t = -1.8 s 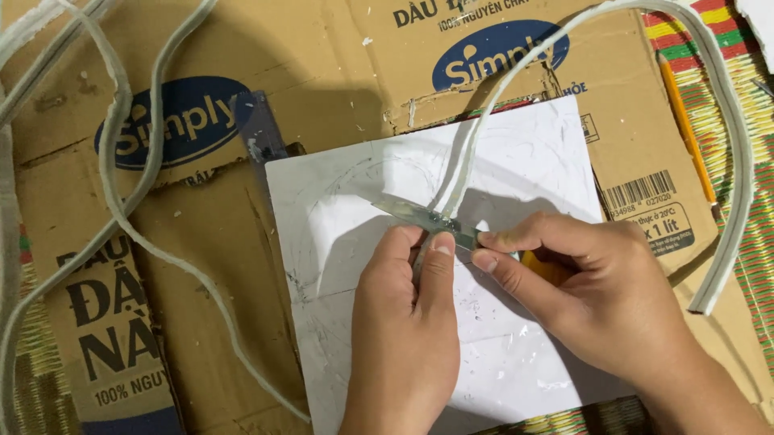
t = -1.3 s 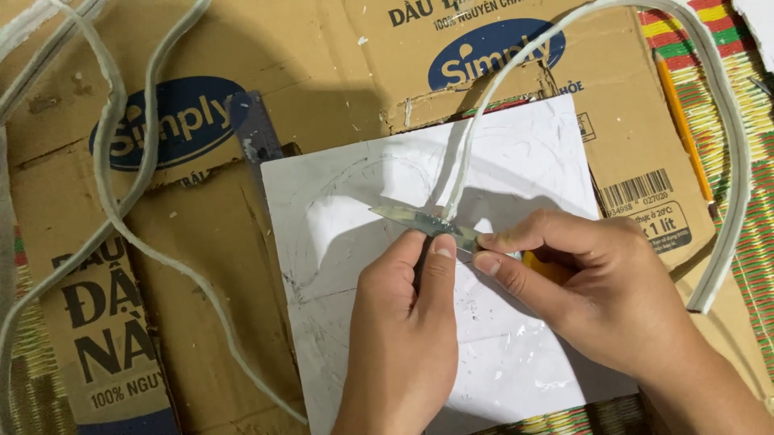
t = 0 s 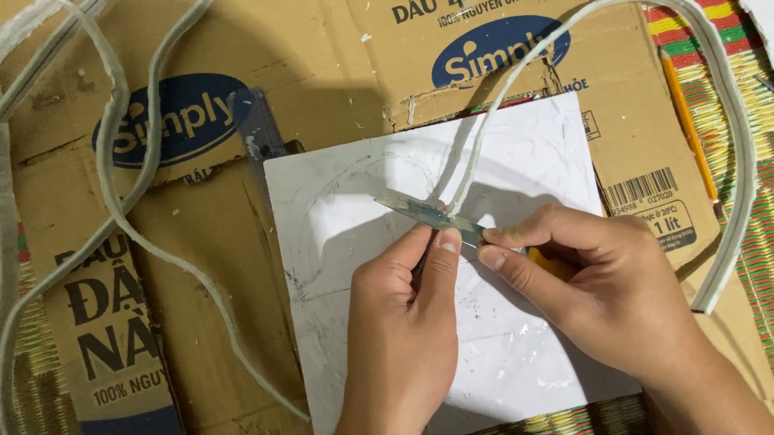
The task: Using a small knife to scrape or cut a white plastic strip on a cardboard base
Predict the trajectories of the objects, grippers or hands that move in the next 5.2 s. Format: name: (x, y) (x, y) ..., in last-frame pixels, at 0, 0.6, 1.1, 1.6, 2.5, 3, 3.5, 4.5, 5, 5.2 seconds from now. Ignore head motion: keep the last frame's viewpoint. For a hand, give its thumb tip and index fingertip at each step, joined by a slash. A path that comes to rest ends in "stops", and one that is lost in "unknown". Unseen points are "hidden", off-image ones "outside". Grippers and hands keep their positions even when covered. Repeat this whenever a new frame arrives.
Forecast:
small knife with yellow handle: (460, 230) (459, 228) (458, 228) (457, 228) (458, 228) (458, 229) (464, 225) (469, 222) (470, 214) (457, 231)
left hand: (449, 240)/(459, 292) (452, 240)/(469, 283) (447, 241)/(467, 267) (447, 242)/(458, 270) (438, 249)/(451, 240) (433, 251)/(434, 238) (438, 248)/(447, 254) (434, 254)/(450, 243) (431, 251)/(442, 236) (426, 247)/(441, 250)
right hand: (490, 263)/(492, 260) (490, 263)/(493, 259) (487, 261)/(494, 265) (485, 259)/(492, 264) (487, 260)/(488, 259) (485, 256)/(490, 259) (490, 259)/(493, 259) (498, 256)/(498, 257) (500, 252)/(497, 255) (487, 262)/(486, 266)

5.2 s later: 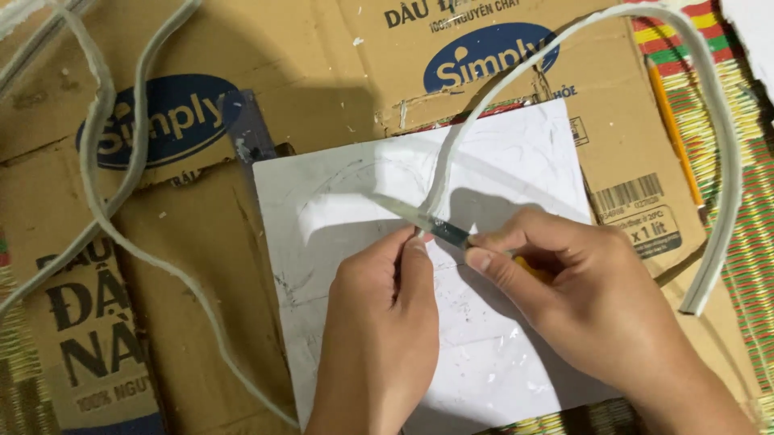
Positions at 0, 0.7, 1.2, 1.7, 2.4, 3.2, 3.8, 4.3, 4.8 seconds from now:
small knife with yellow handle: (450, 233) (452, 231) (454, 235) (451, 236) (454, 237) (458, 227) (461, 219) (456, 235) (454, 238)
left hand: (419, 250)/(435, 252) (426, 246)/(440, 268) (425, 256)/(436, 287) (422, 257)/(439, 276) (424, 257)/(443, 266) (419, 254)/(436, 260) (417, 256)/(433, 254) (415, 251)/(434, 257) (411, 250)/(438, 261)

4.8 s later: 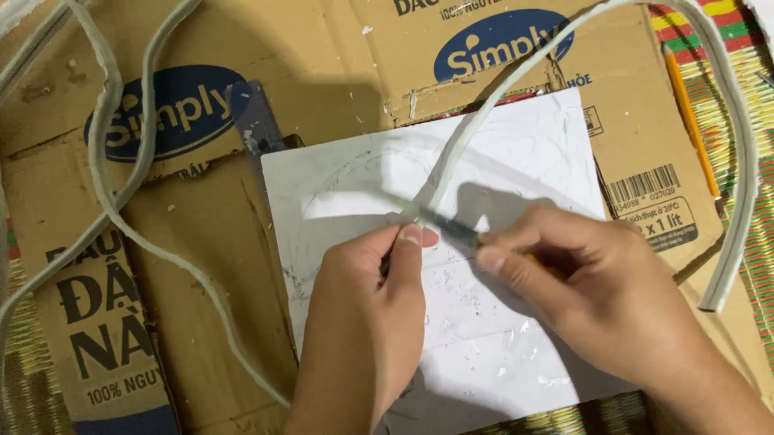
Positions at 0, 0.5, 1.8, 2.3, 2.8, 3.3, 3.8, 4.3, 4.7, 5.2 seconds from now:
small knife with yellow handle: (457, 231) (505, 193) (468, 230) (467, 232) (467, 226) (467, 229) (467, 227) (464, 228) (464, 231) (466, 215)
long white plastic strip: (562, 33) (560, 35) (579, 15) (575, 17) (576, 18) (571, 23) (569, 28) stops
left hand: (413, 243)/(440, 255) (422, 259)/(425, 283) (447, 242)/(469, 288) (453, 243)/(481, 270) (451, 239)/(479, 272) (454, 242)/(477, 279) (453, 241)/(471, 290) (450, 239)/(464, 294) (449, 243)/(470, 287) (447, 239)/(469, 252)
right hand: (490, 260)/(486, 263) (525, 229)/(524, 210) (496, 263)/(478, 220) (500, 263)/(479, 224) (501, 257)/(486, 218) (499, 264)/(478, 224) (500, 261)/(482, 221) (495, 260)/(478, 220) (498, 260)/(477, 226) (495, 249)/(483, 217)

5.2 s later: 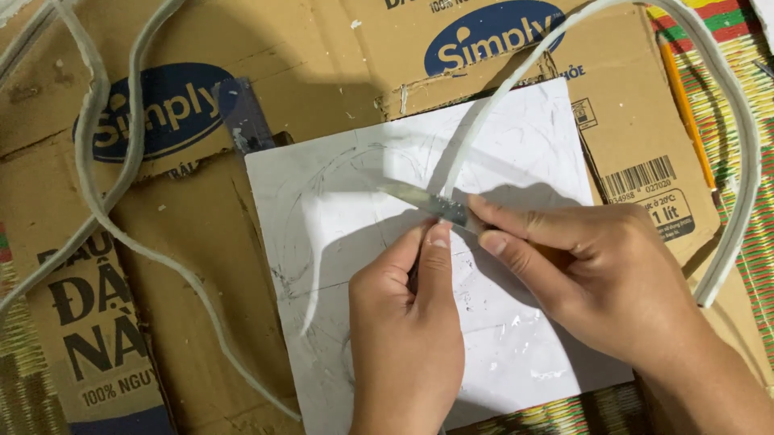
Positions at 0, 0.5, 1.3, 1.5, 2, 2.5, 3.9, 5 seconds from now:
small knife with yellow handle: (460, 216) (452, 219) (466, 212) (463, 215) (465, 209) (485, 201) (476, 213) (478, 225)
long white plastic strip: (559, 29) (551, 31) (563, 27) (563, 27) (564, 25) (569, 38) (578, 32) (553, 35)
left hand: (440, 241)/(462, 254) (434, 251)/(447, 223) (434, 255)/(449, 230) (434, 256)/(445, 231) (437, 254)/(446, 234) (443, 233)/(454, 228) (441, 257)/(455, 257) (437, 252)/(451, 260)
right hand: (488, 250)/(476, 218) (496, 237)/(487, 208) (501, 244)/(483, 211) (504, 247)/(482, 211) (500, 245)/(481, 208) (505, 243)/(495, 241) (510, 235)/(525, 283) (514, 244)/(506, 274)

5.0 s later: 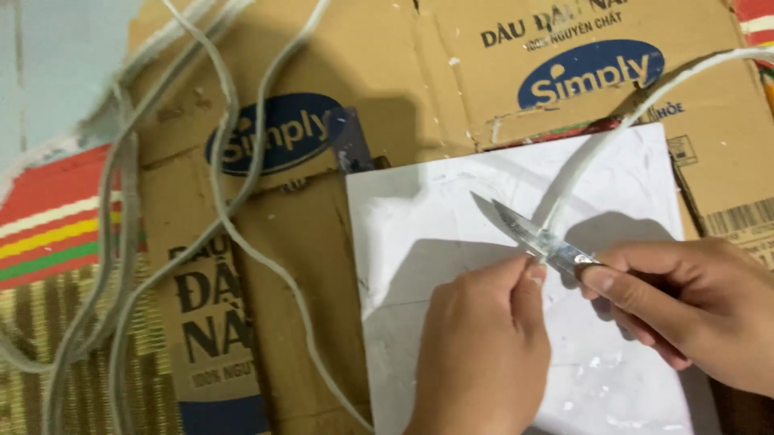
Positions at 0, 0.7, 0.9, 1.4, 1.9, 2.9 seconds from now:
small knife with yellow handle: (564, 256) (571, 240) (564, 250) (568, 232) (566, 247) (547, 258)
long white plastic strip: (675, 79) (685, 81) (694, 78) (707, 71) (713, 69) (696, 78)
left hand: (531, 280)/(541, 290) (532, 276)/(537, 310) (535, 277)/(541, 299) (534, 277)/(537, 306) (534, 278)/(538, 300) (535, 277)/(539, 293)
right hand: (604, 279)/(593, 309) (604, 273)/(596, 303) (602, 282)/(601, 319) (595, 277)/(605, 328) stops

